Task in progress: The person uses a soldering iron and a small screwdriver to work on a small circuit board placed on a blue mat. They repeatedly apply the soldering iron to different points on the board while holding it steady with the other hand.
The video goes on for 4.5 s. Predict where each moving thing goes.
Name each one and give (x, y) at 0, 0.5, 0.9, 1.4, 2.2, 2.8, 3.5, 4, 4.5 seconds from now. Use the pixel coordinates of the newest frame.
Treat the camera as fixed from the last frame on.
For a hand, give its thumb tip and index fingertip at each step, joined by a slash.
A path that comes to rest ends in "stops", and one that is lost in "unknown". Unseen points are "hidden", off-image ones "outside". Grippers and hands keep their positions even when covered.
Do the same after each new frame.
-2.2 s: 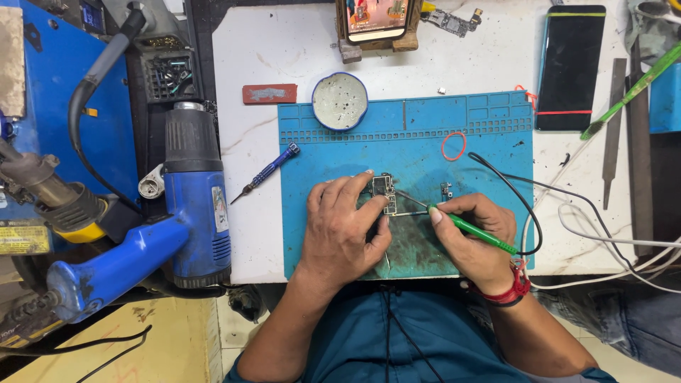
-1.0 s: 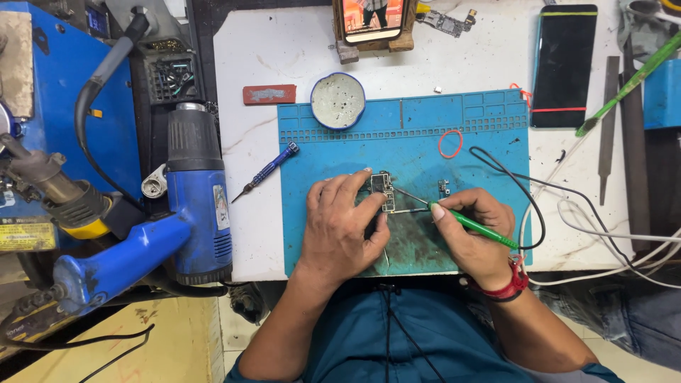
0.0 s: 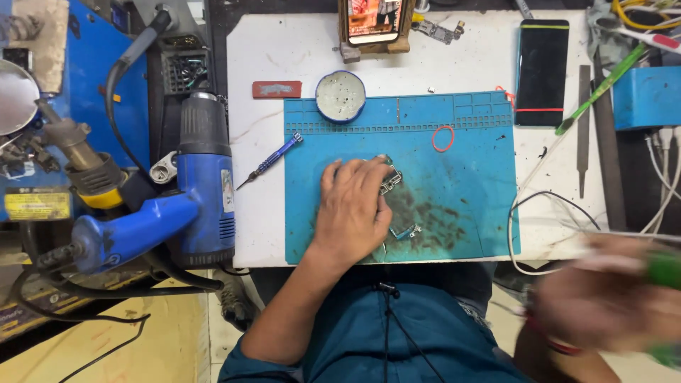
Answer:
green soldering iron: (662, 271) (457, 212) (458, 215) (456, 214) stops
right hand: (630, 290)/(644, 269) (437, 204)/(445, 199) stops

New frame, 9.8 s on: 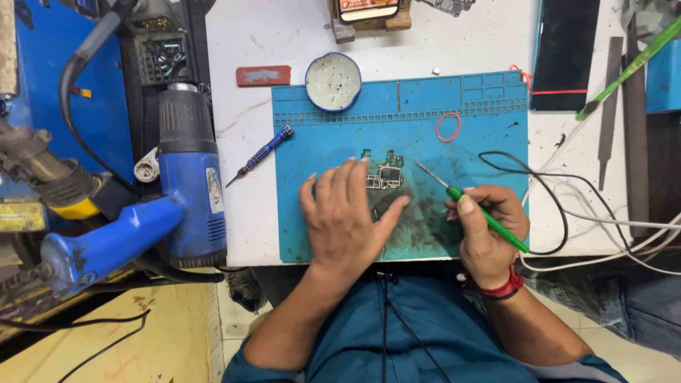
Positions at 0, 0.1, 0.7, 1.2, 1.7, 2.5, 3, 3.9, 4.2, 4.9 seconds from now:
green soldering iron: (479, 211) (478, 211) (494, 233) (447, 202) (429, 212) (432, 217) (416, 224) stops
small phone circuit board: (381, 179) (382, 179) (375, 192) (375, 193) (373, 192) (372, 184) (372, 179) (371, 178) (371, 178) (374, 173)
left hand: (399, 200)/(364, 164) (403, 200)/(371, 161) (384, 212)/(362, 170) (382, 212)/(364, 169) (383, 213)/(363, 168) (378, 205)/(354, 168) (379, 200)/(354, 168) stops
right hand: (465, 203)/(470, 195) (465, 203)/(470, 195) (470, 224)/(466, 220) (419, 187)/(424, 177) (397, 190)/(406, 189) (403, 195)/(412, 185) (386, 202)/(395, 193) (390, 203)/(396, 197) (398, 209)/(406, 204) (405, 213)/(410, 206)

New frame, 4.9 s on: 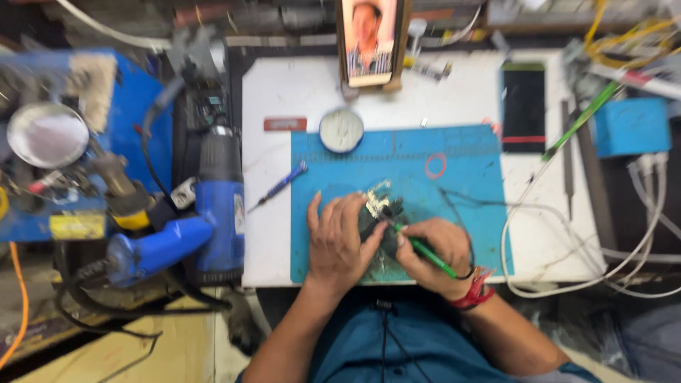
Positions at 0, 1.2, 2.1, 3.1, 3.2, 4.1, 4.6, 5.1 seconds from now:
right hand: (402, 238)/(406, 231) (402, 239)/(406, 233) (403, 236)/(407, 231) (388, 224)/(395, 220) (387, 224)/(394, 218) (388, 222)/(395, 217) (398, 231)/(405, 227) (401, 235)/(408, 231)

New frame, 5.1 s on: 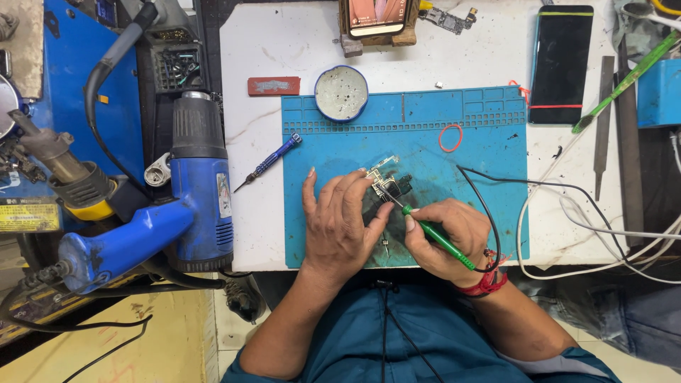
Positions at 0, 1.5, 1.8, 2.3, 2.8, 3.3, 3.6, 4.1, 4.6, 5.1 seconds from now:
green soldering iron: (430, 229) (429, 229) (429, 229) (429, 230) (430, 230) (433, 230) (428, 231) (430, 231) (429, 230) (465, 209)
left hand: (389, 207)/(367, 178) (389, 207)/(367, 179) (390, 207)/(367, 179) (390, 208)/(368, 179) (390, 208)/(367, 180) (391, 210)/(370, 182) (392, 211)/(369, 182) (389, 210)/(369, 180) (389, 208)/(368, 180) (373, 208)/(375, 166)
right hand: (411, 217)/(419, 213) (410, 217)/(419, 213) (411, 217)/(420, 215) (411, 219)/(418, 216) (412, 219)/(420, 217) (412, 221)/(420, 217) (414, 223)/(420, 218) (412, 220)/(419, 217) (413, 217)/(420, 216) (453, 202)/(457, 190)

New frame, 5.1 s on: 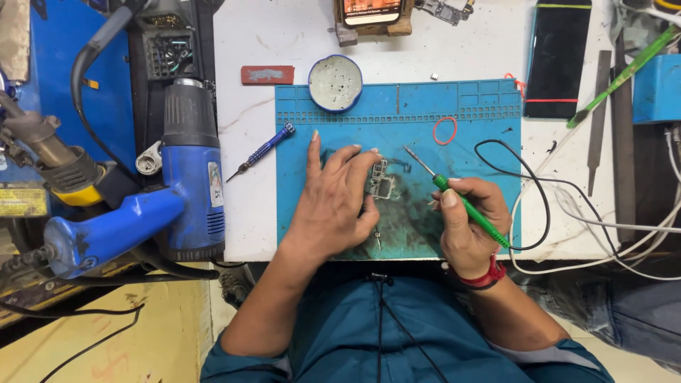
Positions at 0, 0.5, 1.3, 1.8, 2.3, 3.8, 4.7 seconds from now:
green soldering iron: (461, 201) (438, 197) (433, 195) stops
left hand: (369, 199)/(371, 157) (373, 205)/(365, 187) stops
right hand: (449, 194)/(453, 182) (418, 187)/(423, 181) (405, 175)/(410, 169) stops

